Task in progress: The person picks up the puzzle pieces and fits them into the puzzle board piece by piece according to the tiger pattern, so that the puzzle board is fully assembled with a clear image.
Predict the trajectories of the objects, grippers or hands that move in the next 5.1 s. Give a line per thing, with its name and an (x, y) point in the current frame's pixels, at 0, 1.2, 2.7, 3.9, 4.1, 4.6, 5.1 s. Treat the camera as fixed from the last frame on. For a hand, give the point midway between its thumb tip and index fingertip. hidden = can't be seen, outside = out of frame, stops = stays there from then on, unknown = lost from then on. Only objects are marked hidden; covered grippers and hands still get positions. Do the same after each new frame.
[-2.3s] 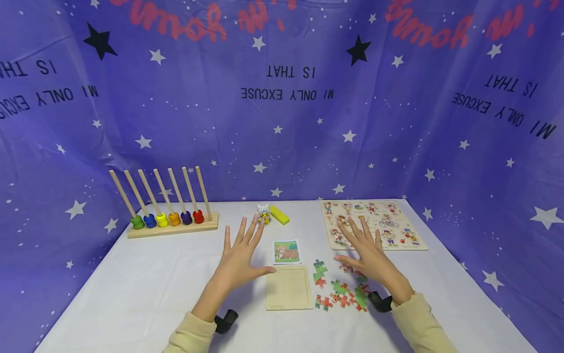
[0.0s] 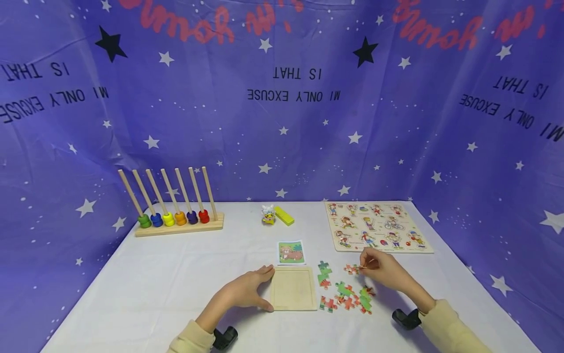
green and orange corner puzzle piece: (364, 269) (319, 262) (286, 276) (281, 278) stops
right hand: (360, 271) (316, 267) (283, 272) (282, 280) (280, 279) (284, 279) (304, 271)

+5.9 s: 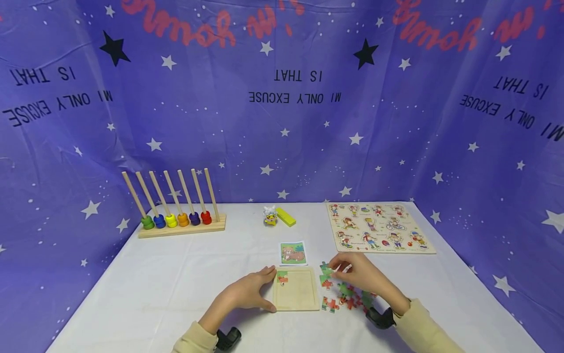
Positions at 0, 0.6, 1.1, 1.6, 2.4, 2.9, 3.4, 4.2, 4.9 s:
mostly green edge puzzle piece: (345, 289) (345, 289) (344, 288) (345, 286) (339, 273) (326, 272) (314, 274) (295, 276) (293, 276)
right hand: (330, 274) (342, 290) (342, 291) (344, 288) (336, 273) (323, 272) (312, 275) (294, 277) (291, 274)

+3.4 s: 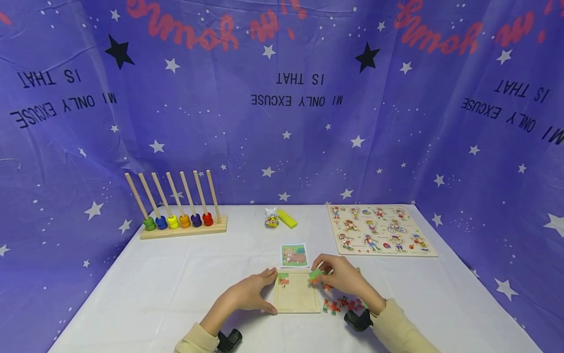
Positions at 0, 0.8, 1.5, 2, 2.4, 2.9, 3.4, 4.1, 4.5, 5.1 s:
mostly green edge puzzle piece: (316, 276) (296, 278) stops
right hand: (313, 277) (295, 278) (293, 276) (293, 278) (292, 281) (292, 281) (299, 274) (322, 266) (325, 269) (324, 272)

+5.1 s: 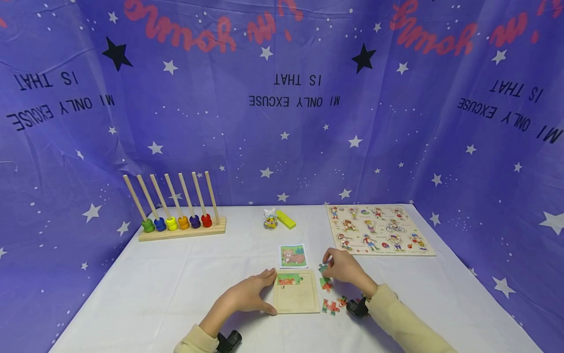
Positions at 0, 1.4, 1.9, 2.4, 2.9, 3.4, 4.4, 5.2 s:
blue-green corner puzzle piece: (323, 269) (318, 268) (313, 274) (307, 279) stops
right hand: (323, 272) (318, 267) (312, 271) (305, 274) (302, 274) (301, 279) stops

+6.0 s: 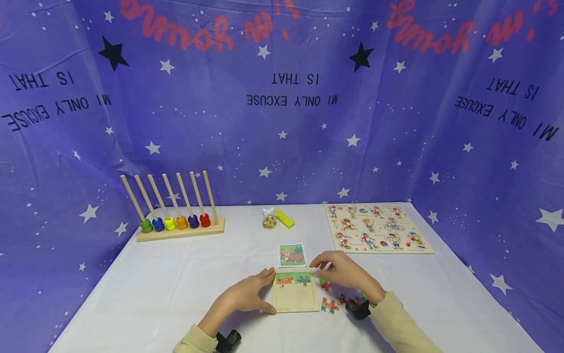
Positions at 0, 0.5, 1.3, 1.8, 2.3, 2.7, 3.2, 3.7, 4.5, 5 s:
orange and white tiger-face puzzle piece: hidden hidden (352, 271) (353, 269) (352, 271) (347, 270) (334, 271) (323, 272) (303, 279) (293, 280)
right hand: (312, 273) (327, 265) (349, 270) (352, 272) (350, 272) (346, 272) (333, 271) (319, 271) (301, 278) (291, 277)

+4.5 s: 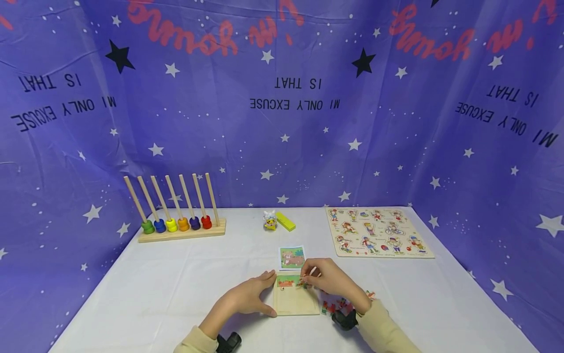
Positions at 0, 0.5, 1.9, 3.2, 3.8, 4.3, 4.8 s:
orange and white tiger-face puzzle piece: (304, 281) (294, 282) (284, 292) stops
right hand: (301, 280) (291, 280) (283, 293) (280, 295) (280, 295) (289, 287) (306, 277)

